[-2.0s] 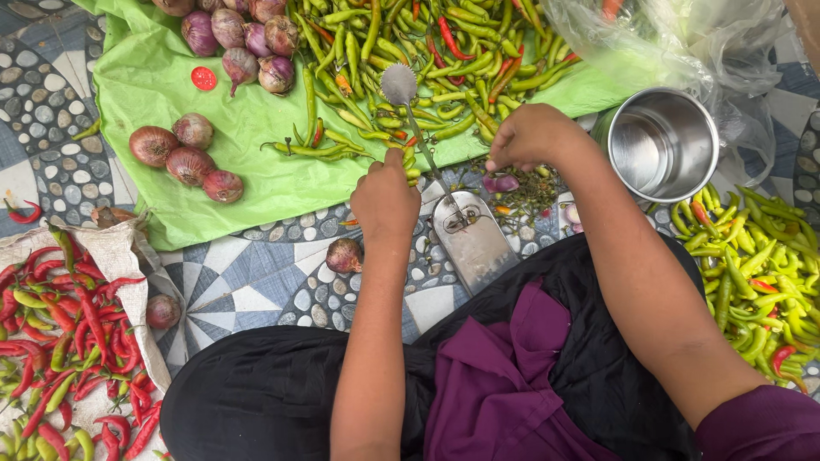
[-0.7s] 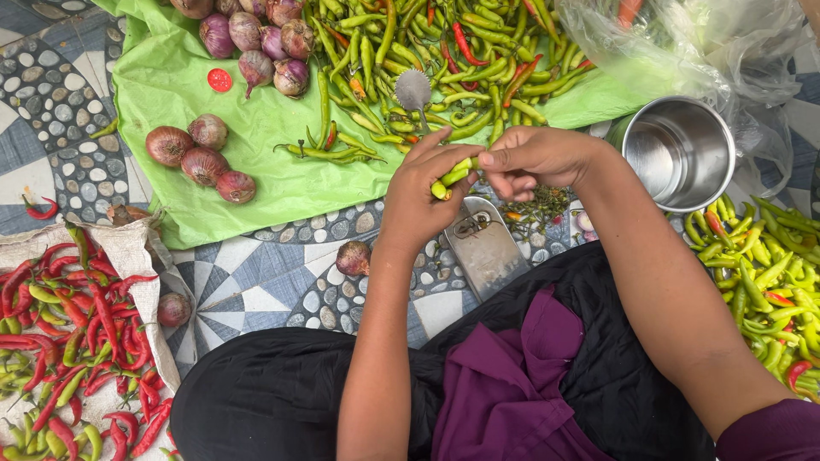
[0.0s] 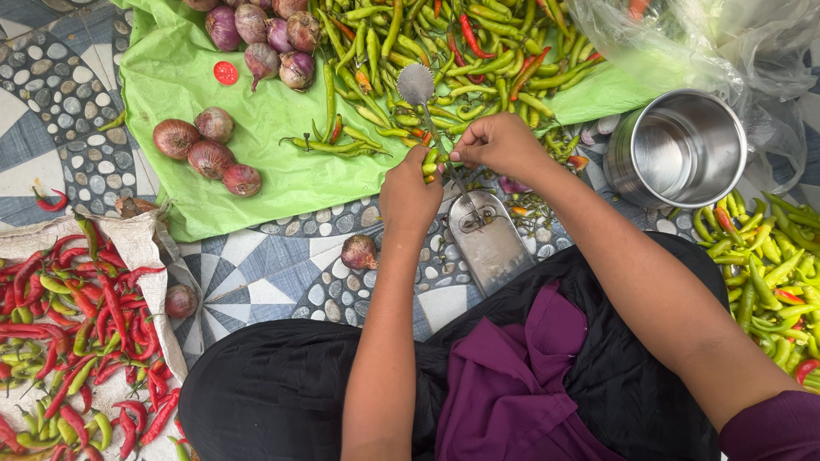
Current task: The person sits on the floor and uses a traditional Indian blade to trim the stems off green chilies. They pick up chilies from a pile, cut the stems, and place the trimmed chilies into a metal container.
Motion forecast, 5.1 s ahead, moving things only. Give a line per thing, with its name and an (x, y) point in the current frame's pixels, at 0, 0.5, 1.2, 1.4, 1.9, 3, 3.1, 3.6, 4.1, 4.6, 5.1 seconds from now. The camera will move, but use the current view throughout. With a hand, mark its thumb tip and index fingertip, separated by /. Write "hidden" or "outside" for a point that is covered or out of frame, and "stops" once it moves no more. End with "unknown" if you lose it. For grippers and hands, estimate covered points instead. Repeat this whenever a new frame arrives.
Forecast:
curved green chili: (502, 95) (502, 95) (477, 185) (465, 183) (435, 163) (434, 160) (436, 156) hidden hidden hidden hidden
left hand: (442, 166)/(428, 154) (427, 173)/(406, 157) (469, 167)/(466, 172) (463, 172)/(455, 170) (429, 183)/(416, 168) (444, 170)/(416, 163) (445, 167)/(423, 164) (452, 178)/(439, 169) (439, 172)/(429, 149) (442, 174)/(431, 159) (463, 172)/(448, 165)
right hand: (455, 155)/(459, 155) (500, 183)/(518, 178) (471, 224)/(491, 218) (462, 228)/(481, 218) (447, 146)/(443, 138) (477, 182)/(479, 172) (484, 179)/(487, 173) (458, 168)/(456, 170) (456, 154)/(459, 155) (494, 163)/(507, 157) (503, 189)/(526, 175)

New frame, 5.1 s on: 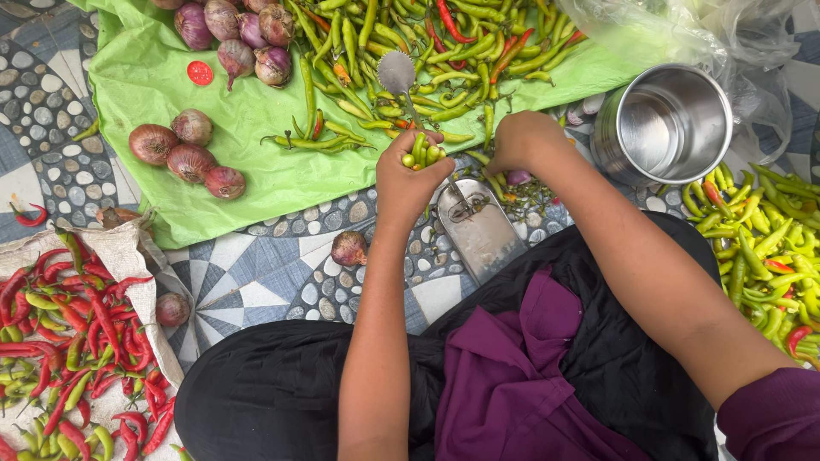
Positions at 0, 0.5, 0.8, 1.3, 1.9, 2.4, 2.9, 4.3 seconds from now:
bunch of green chilies: (422, 155) (446, 170) (418, 154) (422, 151) (423, 155) (406, 154) (413, 155) (426, 155)
green chili: (480, 159) (453, 171) (429, 148) hidden hidden hidden hidden hidden
left hand: (451, 161)/(436, 155) (461, 180)/(452, 157) (427, 161)/(410, 144) (434, 151)/(419, 137) (427, 166)/(417, 155) (425, 161)/(408, 163) (438, 160)/(426, 151) (455, 165)/(429, 151)
right hand: (493, 176)/(515, 160) (471, 174)/(463, 169) (445, 146)/(439, 140) (444, 139)/(444, 135) (447, 151)/(447, 146) (444, 149)/(447, 129) (441, 135)/(443, 141) (482, 154)/(515, 151)

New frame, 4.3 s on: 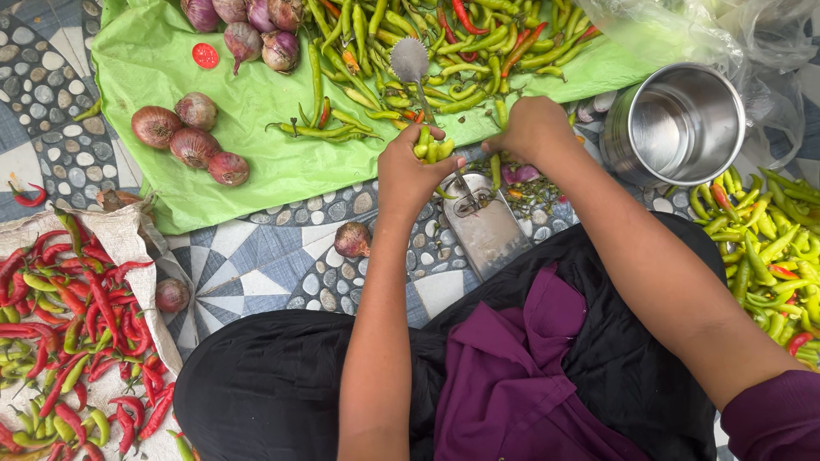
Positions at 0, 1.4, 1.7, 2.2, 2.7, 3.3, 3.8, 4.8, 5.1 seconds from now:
bunch of green chilies: (432, 149) (419, 157) (421, 152) (416, 147) (439, 150) (417, 147) (388, 150) (421, 148) (423, 148)
green chili: hidden hidden hidden (506, 163) (460, 147) (430, 148) hidden hidden hidden
left hand: (460, 160)/(434, 145) (430, 170)/(411, 164) (439, 160)/(414, 159) (436, 151)/(414, 151) (464, 159)/(459, 149) (430, 160)/(418, 144) (397, 169)/(380, 156) (446, 161)/(436, 140) (444, 162)/(427, 151)
right hand: (487, 149)/(520, 147) (490, 154)/(486, 152) (519, 172)/(515, 153) (508, 143)/(511, 146) (459, 124)/(472, 126) (441, 135)/(446, 142) (476, 175)/(490, 177) (477, 146)/(468, 152) (452, 122)/(444, 126)

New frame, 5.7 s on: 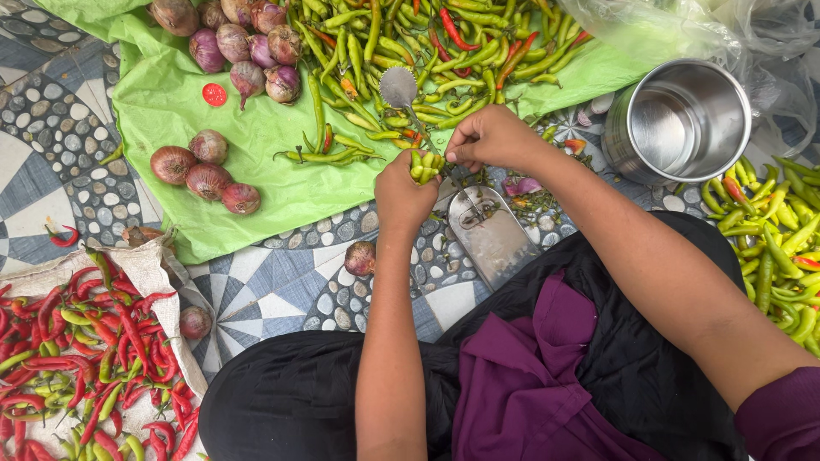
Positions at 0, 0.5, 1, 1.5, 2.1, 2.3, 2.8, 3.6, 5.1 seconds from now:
bunch of green chilies: (425, 166) (408, 166) (416, 165) (430, 170) (424, 172) (428, 171) (419, 168) (428, 165) (421, 166)
green chili: hidden (542, 146) (547, 145) (451, 152) (437, 168) hidden hidden hidden hidden
left hand: (439, 177)/(422, 159) (432, 176)/(409, 173) (441, 171)/(436, 162) (454, 183)/(448, 168) (441, 185)/(430, 180) (439, 191)/(422, 188) (436, 179)/(411, 162) (449, 176)/(437, 168) (449, 173)/(438, 168)
right hand: (451, 157)/(451, 157) (549, 128)/(566, 132) (539, 118)/(547, 126) (463, 131)/(465, 136) (446, 156)/(448, 159) (453, 164)/(458, 166) (509, 183)/(495, 164) (451, 158)/(435, 152) (491, 153)/(486, 143)

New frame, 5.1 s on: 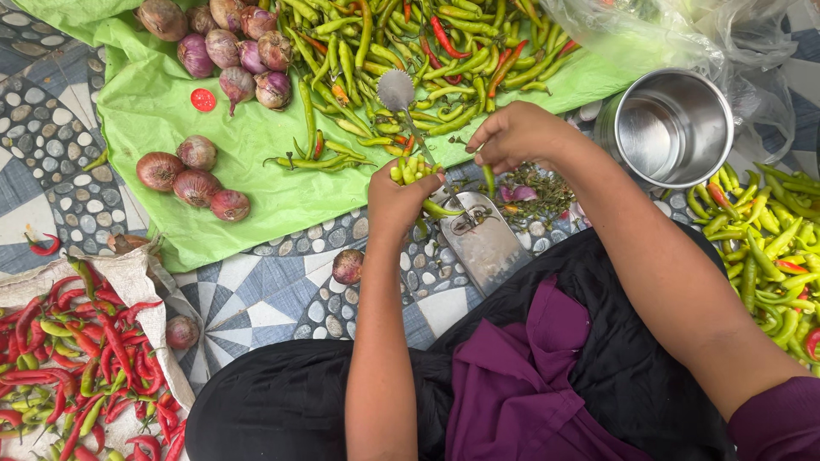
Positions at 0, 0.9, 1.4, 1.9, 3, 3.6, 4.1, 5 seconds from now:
bunch of green chilies: (413, 172) (400, 189) (396, 173) (396, 165) (395, 161) (410, 165) (408, 167) (422, 179)
green chili: hidden hidden hidden hidden (412, 143) (445, 159) (427, 164) hidden
left hand: (441, 179)/(430, 174) (412, 204)/(394, 197) (417, 180)/(408, 178) (424, 168)/(415, 160) (418, 160)/(413, 144) (436, 177)/(437, 157) (424, 179)/(407, 161) (419, 202)/(408, 183)
right hand: (482, 159)/(477, 149) (455, 171)/(456, 173) (582, 154)/(583, 152) (518, 142)/(533, 144) (443, 157)/(434, 151) (468, 123)/(471, 138) (446, 157)/(444, 156) (450, 169)/(447, 172)

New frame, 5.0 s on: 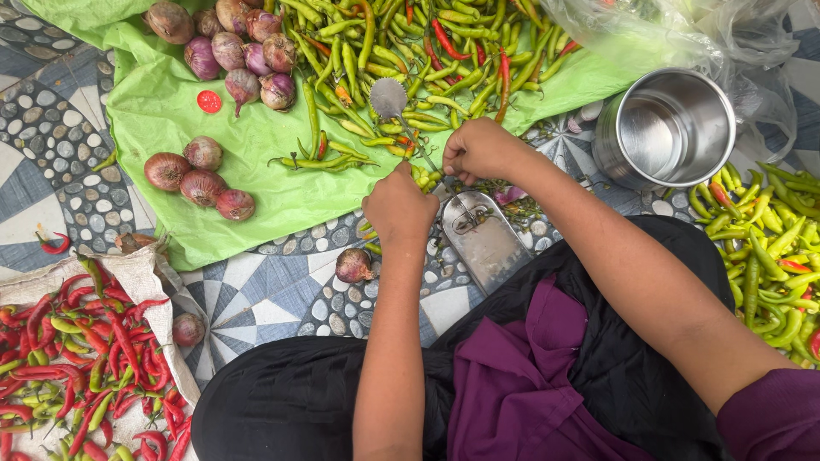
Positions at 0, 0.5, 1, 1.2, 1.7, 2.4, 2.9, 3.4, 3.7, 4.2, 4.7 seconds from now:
bunch of green chilies: (424, 179) (403, 164) (427, 168) (439, 183) (426, 176) (415, 170) (417, 165) (414, 167) (424, 172) (407, 190) (403, 164)
green chili: hidden (487, 140) (486, 120) (471, 180) hidden hidden hidden hidden hidden hidden hidden
green chili: hidden hidden hidden hidden (481, 97) (477, 105) (444, 161) (432, 165) hidden hidden hidden
left hand: (422, 202)/(411, 183) (418, 176)/(399, 151) (450, 175)/(437, 156) (462, 206)/(456, 178) (422, 198)/(416, 174) (433, 187)/(417, 168) (443, 180)/(432, 154) (438, 180)/(426, 167) (441, 184)/(427, 173) (421, 207)/(403, 199) (430, 172)/(422, 155)
right hand: (453, 169)/(450, 172) (484, 167)/(514, 170) (510, 116)/(512, 123) (482, 167)/(460, 169) (446, 159)/(447, 161) (477, 139)/(465, 120) (444, 136)/(450, 151) (438, 149)/(440, 153) (440, 154)/(442, 161) (503, 180)/(512, 180) (500, 122)/(489, 107)

